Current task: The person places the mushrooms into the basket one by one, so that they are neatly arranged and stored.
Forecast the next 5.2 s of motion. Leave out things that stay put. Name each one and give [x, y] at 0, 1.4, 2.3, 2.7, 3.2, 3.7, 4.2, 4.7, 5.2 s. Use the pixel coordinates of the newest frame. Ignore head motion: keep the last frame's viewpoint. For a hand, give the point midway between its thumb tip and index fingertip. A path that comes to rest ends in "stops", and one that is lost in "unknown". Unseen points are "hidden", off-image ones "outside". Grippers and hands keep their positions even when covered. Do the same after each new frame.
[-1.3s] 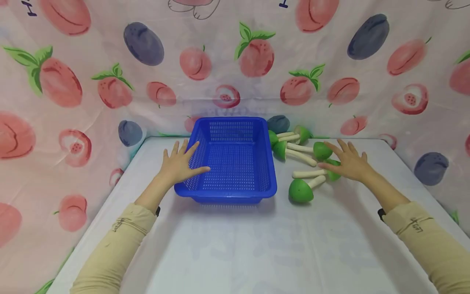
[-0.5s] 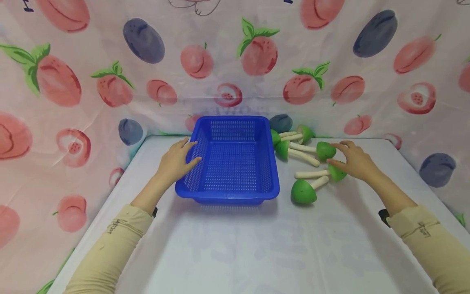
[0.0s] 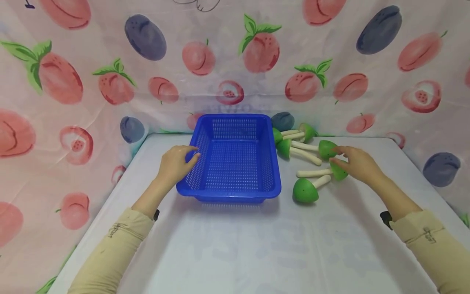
green-capped toy mushroom: [310, 189] [310, 189] [310, 184] [311, 178] [305, 158] [293, 141] [266, 120] [238, 108] [223, 112]
left hand: [199, 152] [207, 159] [207, 156] unknown
right hand: [332, 157] [316, 187] [316, 183] [318, 178] [311, 162] [299, 146] [272, 123] [245, 113] [229, 115]

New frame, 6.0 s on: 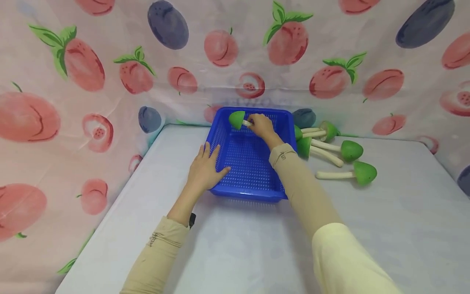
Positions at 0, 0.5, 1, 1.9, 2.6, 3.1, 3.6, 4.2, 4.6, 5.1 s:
green-capped toy mushroom: [243, 123] [240, 130] [240, 132] [244, 133] stops
right hand: [249, 124] [248, 131] [249, 133] [245, 124] [239, 83] [254, 69] [284, 81] [325, 106] [340, 124] [350, 143]

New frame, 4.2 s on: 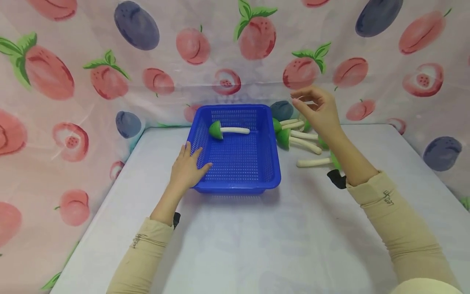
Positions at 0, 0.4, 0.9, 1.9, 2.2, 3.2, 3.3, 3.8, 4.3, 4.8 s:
green-capped toy mushroom: [328, 162] [328, 162] [328, 162] [331, 160] [330, 160] [331, 159] [331, 159] [328, 159] [323, 151] [321, 140]
right hand: [293, 97] [308, 114] [322, 131] [336, 150] [331, 151] [331, 153] [330, 152] [328, 152] [325, 144] [324, 133]

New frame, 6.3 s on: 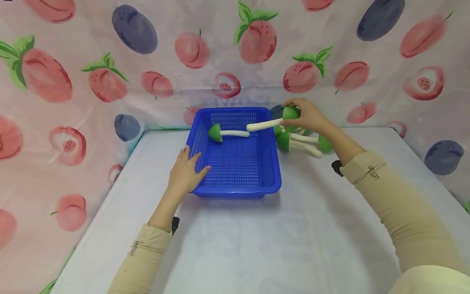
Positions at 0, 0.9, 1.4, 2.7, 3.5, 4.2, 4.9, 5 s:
green-capped toy mushroom: [281, 121] [254, 123] [243, 132] [244, 137] stops
right hand: [283, 115] [256, 117] [246, 124] [245, 132] [248, 130] [250, 125] [249, 120] [249, 119]

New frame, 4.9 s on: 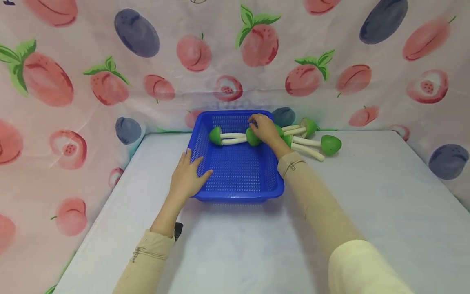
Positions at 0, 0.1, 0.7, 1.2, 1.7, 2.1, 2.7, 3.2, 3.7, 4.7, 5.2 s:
green-capped toy mushroom: [295, 146] [295, 146] [295, 146] [295, 146] [295, 146] [295, 146] [291, 147] [290, 147] [290, 147] [292, 134] [291, 124]
right hand: [250, 124] [251, 123] [253, 118] [276, 124] [297, 137] [300, 144] [299, 145] [296, 146] [298, 145] [299, 132] [295, 122]

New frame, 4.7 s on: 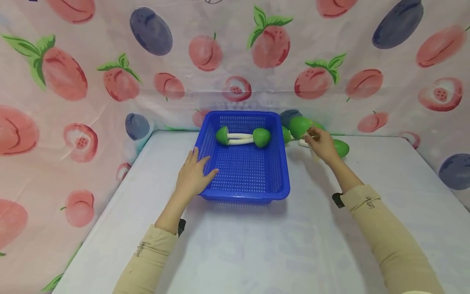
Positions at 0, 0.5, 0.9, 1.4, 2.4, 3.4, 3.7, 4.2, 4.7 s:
green-capped toy mushroom: [304, 133] [303, 123] [300, 113] [294, 103] [247, 91] [224, 101] [221, 110] [220, 132] [222, 139]
right hand: [307, 134] [304, 124] [299, 113] [290, 102] [247, 92] [224, 101] [221, 108] [220, 129] [223, 140]

